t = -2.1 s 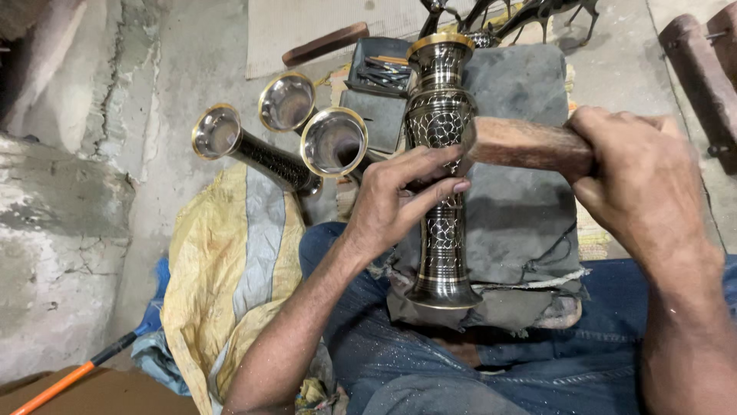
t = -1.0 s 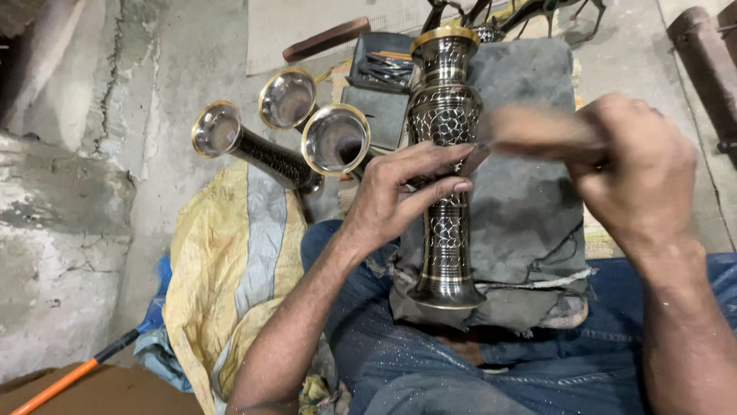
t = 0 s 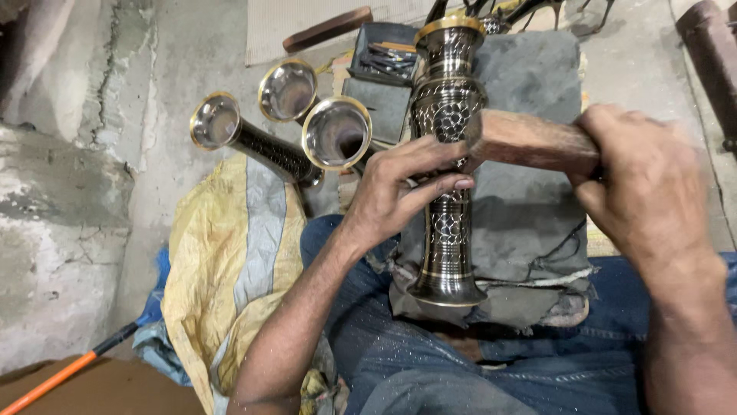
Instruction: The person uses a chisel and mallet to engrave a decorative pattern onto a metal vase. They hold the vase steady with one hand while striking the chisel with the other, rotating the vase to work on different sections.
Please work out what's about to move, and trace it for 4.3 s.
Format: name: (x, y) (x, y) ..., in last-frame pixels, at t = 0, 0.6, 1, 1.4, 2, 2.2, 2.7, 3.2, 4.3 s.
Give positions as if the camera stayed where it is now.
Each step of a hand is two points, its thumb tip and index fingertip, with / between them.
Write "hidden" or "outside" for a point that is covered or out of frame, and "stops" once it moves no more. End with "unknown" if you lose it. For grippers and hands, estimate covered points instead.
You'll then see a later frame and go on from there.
wooden mallet stick: (555, 146) (560, 140) (562, 123) (635, 51) (547, 125) (551, 106) (552, 123) (574, 100) (581, 101)
small metal chisel: (468, 161) (474, 159) (446, 141) (454, 145) (455, 146) (456, 143) (455, 149) (460, 146) (461, 146)
left hand: (464, 188)/(471, 147) (459, 190)/(466, 147) (449, 170)/(440, 131) (456, 177)/(447, 134) (454, 176)/(444, 133) (454, 177)/(448, 135) (454, 178)/(449, 134) (453, 177)/(454, 136) (452, 177)/(456, 139)
right hand: (577, 165)/(587, 140) (584, 167)/(592, 149) (566, 144)/(579, 109) (568, 88)/(597, 79) (575, 141)/(594, 117) (571, 133)/(582, 119) (571, 134)/(598, 111) (564, 124)/(598, 98) (566, 137)/(590, 117)

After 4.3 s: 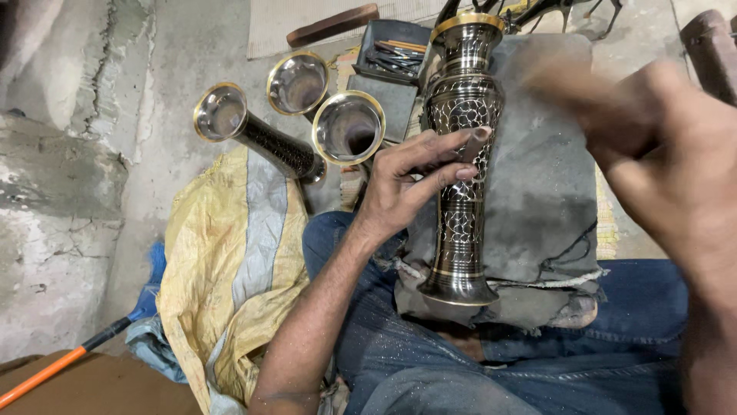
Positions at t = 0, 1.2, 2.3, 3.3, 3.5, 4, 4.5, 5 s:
wooden mallet stick: (599, 104) (570, 111) (593, 91) (587, 99) (578, 95) (605, 78) (554, 119) (557, 116)
left hand: (464, 177)/(469, 138) (475, 166)/(470, 123) (474, 170)/(471, 122) (471, 172)/(473, 129) (470, 172)/(476, 130) (473, 173)/(478, 131) (470, 168)/(477, 138) (463, 162)/(462, 131)
right hand: (582, 139)/(607, 120) (584, 149)/(595, 100) (573, 131)/(592, 108) (561, 129)/(588, 100) (561, 119)/(593, 100) (579, 128)/(590, 99) (582, 124)/(596, 101) (581, 116)/(607, 104)

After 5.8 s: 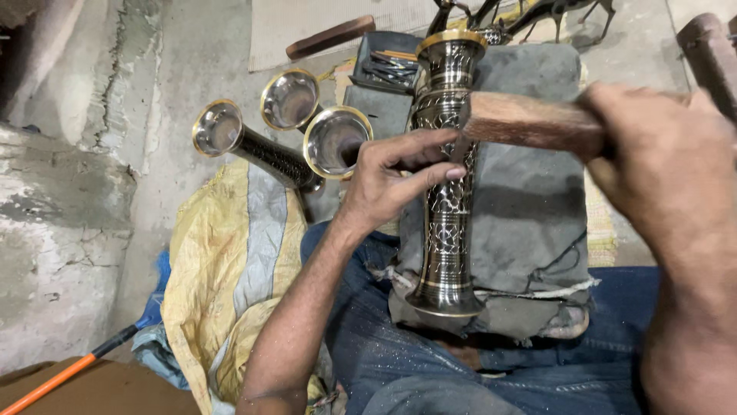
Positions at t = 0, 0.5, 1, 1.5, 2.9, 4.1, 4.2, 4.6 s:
wooden mallet stick: (553, 126) (584, 90) (629, 64) (559, 117) (561, 119) (544, 119) (601, 72) (591, 80)
left hand: (455, 178)/(453, 135) (446, 174)/(450, 132) (451, 177)/(451, 135) (452, 175)/(453, 132) (452, 173)/(452, 134) (445, 166)/(450, 129) stops
right hand: (576, 128)/(596, 111) (576, 118)/(602, 90) (567, 124)/(585, 107) (598, 121)/(620, 111) (573, 127)/(592, 119) (577, 119)/(592, 98) (577, 126)/(580, 110) (565, 131)/(588, 107)

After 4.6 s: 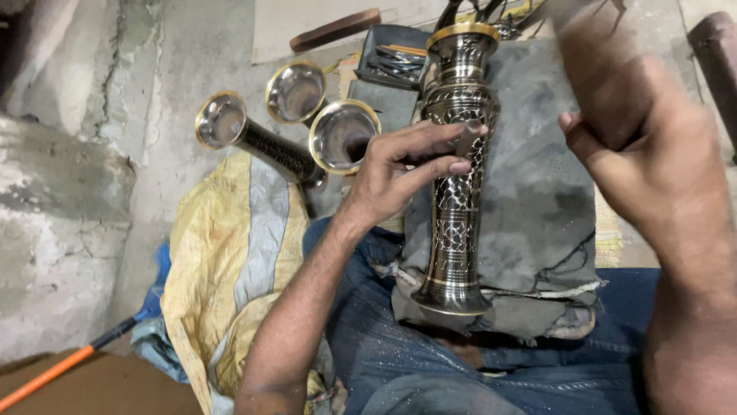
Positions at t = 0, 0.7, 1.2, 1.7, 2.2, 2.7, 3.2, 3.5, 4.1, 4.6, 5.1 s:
wooden mallet stick: (605, 78) (553, 107) (630, 63) (591, 92) (549, 132) (495, 118) (502, 109) (529, 106) (548, 81) (561, 68) (562, 70)
small metal chisel: (466, 139) (457, 139) (460, 137) (460, 136) (457, 153) (410, 159) (422, 148) (458, 135) (454, 133) (456, 130) (460, 127)
left hand: (453, 168)/(459, 131) (456, 166)/(455, 124) (454, 165)/(456, 128) (449, 165)/(454, 129) (449, 167)/(456, 132) (415, 169)/(417, 154) (431, 165)/(421, 139) (471, 157)/(451, 117) (461, 156)/(447, 123) (468, 154)/(447, 122) (469, 155)/(449, 117)
right hand: (576, 130)/(601, 106) (574, 125)/(588, 91) (578, 114)/(614, 82) (584, 131)/(598, 116) (575, 129)/(599, 121) (480, 166)/(510, 89) (485, 165)/(507, 108) (534, 145)/(555, 118) (563, 102)/(578, 64) (580, 76)/(598, 47) (576, 89)/(599, 52)

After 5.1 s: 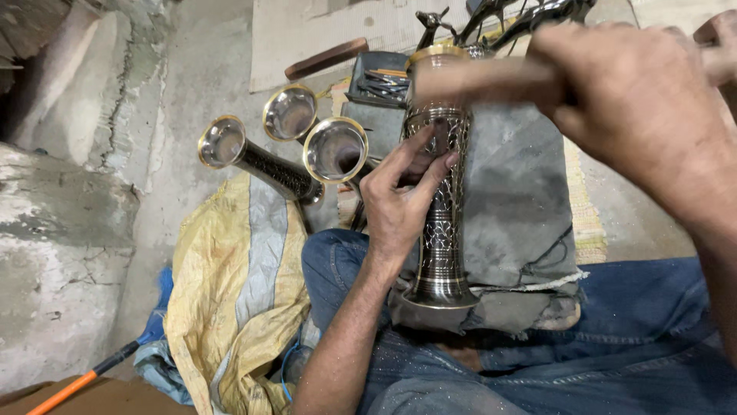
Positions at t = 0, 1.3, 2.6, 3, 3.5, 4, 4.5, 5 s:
wooden mallet stick: (524, 81) (524, 93) (540, 36) (513, 64) (545, 44) (548, 48) (511, 80) (524, 101)
right hand: (538, 96)/(553, 63) (547, 116)/(565, 85) (520, 85)/(537, 66) (537, 92)/(546, 52) (530, 92)/(548, 58) (537, 96)/(543, 76) (541, 106)/(556, 79) (551, 107)/(561, 84)

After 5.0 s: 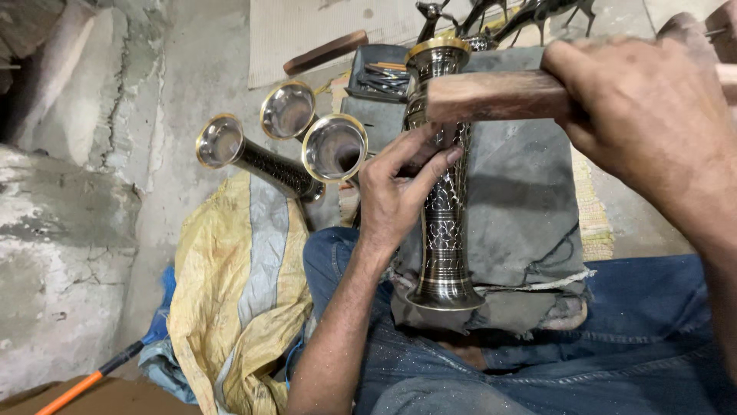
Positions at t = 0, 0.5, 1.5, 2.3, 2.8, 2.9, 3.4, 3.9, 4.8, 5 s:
wooden mallet stick: (530, 95) (543, 74) (528, 109) (532, 134) (522, 129) (533, 124) (602, 77) (597, 87) (561, 98) (525, 124)
small metal chisel: (446, 134) (451, 129) (448, 137) (444, 160) (450, 141) (450, 140) (460, 144) (462, 142) (455, 145) (444, 147)
left hand: (451, 158)/(437, 125) (454, 156)/(441, 119) (448, 158)/(441, 123) (451, 175)/(451, 138) (446, 169)/(439, 131) (447, 168)/(443, 130) (451, 174)/(454, 135) (448, 170)/(452, 131) (443, 171)/(446, 134) (442, 170)/(440, 132)
right hand: (557, 101)/(568, 76) (553, 100)/(571, 55) (555, 126)/(576, 93) (559, 148)/(569, 111) (547, 150)/(542, 110) (559, 146)/(552, 104) (560, 102)/(595, 88) (556, 114)/(572, 93) (542, 108)/(571, 89) (551, 124)/(558, 101)

